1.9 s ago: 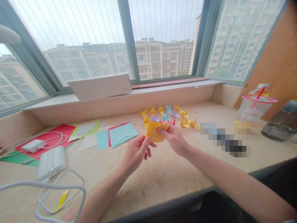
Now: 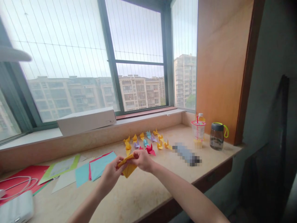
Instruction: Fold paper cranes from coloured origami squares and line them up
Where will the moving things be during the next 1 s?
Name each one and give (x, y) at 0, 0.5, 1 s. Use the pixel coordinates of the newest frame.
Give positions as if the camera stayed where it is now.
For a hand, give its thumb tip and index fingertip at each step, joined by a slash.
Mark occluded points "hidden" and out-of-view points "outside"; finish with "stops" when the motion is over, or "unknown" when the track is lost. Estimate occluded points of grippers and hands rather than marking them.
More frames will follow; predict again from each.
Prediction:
yellow origami paper: (128, 166) (125, 182) (124, 180)
left hand: (130, 163)/(127, 164) (122, 175)/(122, 175) (122, 174)/(120, 177)
right hand: (125, 163)/(130, 162) (122, 175)/(128, 177) (124, 175)/(123, 171)

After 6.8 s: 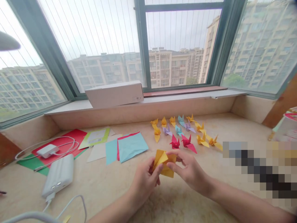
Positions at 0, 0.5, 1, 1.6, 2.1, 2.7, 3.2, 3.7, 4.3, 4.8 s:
yellow origami paper: (164, 164) (163, 162) (161, 157) (162, 160) (169, 161) (169, 163) (166, 161) (165, 162) stops
left hand: (164, 163)/(163, 166) (160, 157)/(164, 161) (158, 154)/(160, 155) (160, 157)/(165, 157) (167, 166)/(171, 161) (167, 168)/(174, 163) (164, 162)/(169, 158) (167, 168)/(169, 158) (165, 165)/(167, 160) (164, 164)/(164, 155)
right hand: (168, 164)/(166, 156) (172, 162)/(163, 156) (177, 158)/(165, 159) (171, 168)/(167, 168) (165, 175)/(169, 167) (166, 177)/(172, 170) (175, 168)/(171, 166) (175, 165)/(169, 164) (176, 166)/(168, 163) (174, 163)/(173, 160)

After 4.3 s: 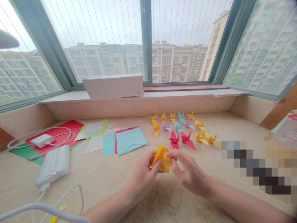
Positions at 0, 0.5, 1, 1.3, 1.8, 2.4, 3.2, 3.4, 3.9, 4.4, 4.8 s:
yellow origami paper: (162, 159) (164, 159) (166, 160) (168, 161) (163, 159) (168, 166) (168, 166) (167, 168) (165, 162) stops
left hand: (164, 160)/(166, 155) (162, 160)/(163, 150) (161, 158)/(162, 149) (166, 163)/(166, 150) (164, 160)/(160, 147) (166, 161)/(165, 155) (166, 164)/(167, 168) (169, 166)/(169, 165) (164, 159)/(167, 159) (160, 162)/(167, 161) (160, 158)/(163, 153)
right hand: (174, 162)/(166, 158) (173, 159)/(171, 156) (171, 154)/(169, 151) (171, 155)/(170, 154) (167, 162)/(167, 152) (170, 158)/(166, 149) (169, 158)/(168, 153) (168, 162)/(167, 155) (169, 158)/(168, 151) (172, 160)/(164, 158) (173, 160)/(164, 156)

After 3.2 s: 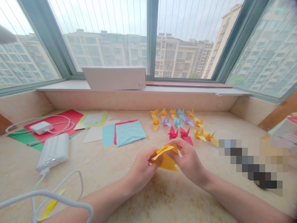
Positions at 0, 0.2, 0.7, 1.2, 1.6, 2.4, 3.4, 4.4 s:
yellow origami paper: (166, 158) (165, 160) (164, 154) (163, 155) (163, 156) (163, 161) (163, 158) (163, 150)
left hand: (164, 157)/(164, 160) (167, 159)/(167, 157) (163, 151)/(165, 152) (159, 154)/(165, 153) (159, 150)/(161, 146) (163, 152)/(165, 151) (162, 153)/(163, 156) (162, 151)/(163, 151)
right hand: (167, 150)/(167, 146) (166, 154)/(165, 148) (167, 151)/(167, 144) (170, 153)/(163, 151) (171, 153)/(162, 148) (170, 160)/(159, 158) (171, 156)/(168, 157) (172, 147)/(168, 147)

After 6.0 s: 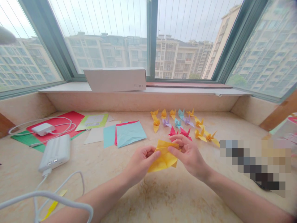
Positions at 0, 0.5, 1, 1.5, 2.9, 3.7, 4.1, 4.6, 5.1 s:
yellow origami paper: (163, 156) (160, 152) (161, 152) (165, 141) (164, 140) (156, 146) (154, 147) (164, 170) (163, 167)
left hand: (163, 152)/(163, 155) (160, 147)/(161, 148) (161, 148)/(163, 145) (162, 154)/(161, 148) (155, 144)/(148, 142) (162, 150)/(160, 146) (153, 143)/(153, 139) (168, 164)/(169, 152) (166, 161)/(167, 152)
right hand: (169, 148)/(169, 141) (169, 162)/(166, 153) (168, 156)/(169, 156) (173, 145)/(175, 146) (172, 145)/(178, 146) (163, 155)/(163, 153) (169, 155)/(164, 149) (167, 149)/(167, 148) (166, 155)/(166, 152)

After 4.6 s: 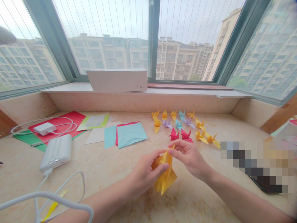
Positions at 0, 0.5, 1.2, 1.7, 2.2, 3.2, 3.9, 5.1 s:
yellow origami paper: (165, 172) (164, 168) (168, 168) (169, 169) (163, 164) (168, 176) (169, 188) (167, 181)
left hand: (169, 165)/(170, 153) (167, 162)/(168, 153) (164, 159)/(167, 150) (164, 158)/(170, 154) (162, 152)/(162, 146) (167, 161)/(166, 159) (170, 166)/(170, 168) (161, 153)/(162, 159)
right hand: (168, 151)/(168, 149) (167, 156)/(167, 154) (170, 154)/(171, 155) (171, 154)/(173, 157) (170, 150)/(166, 148) (168, 151)/(167, 153) (167, 155)/(166, 155) (163, 164)/(163, 157)

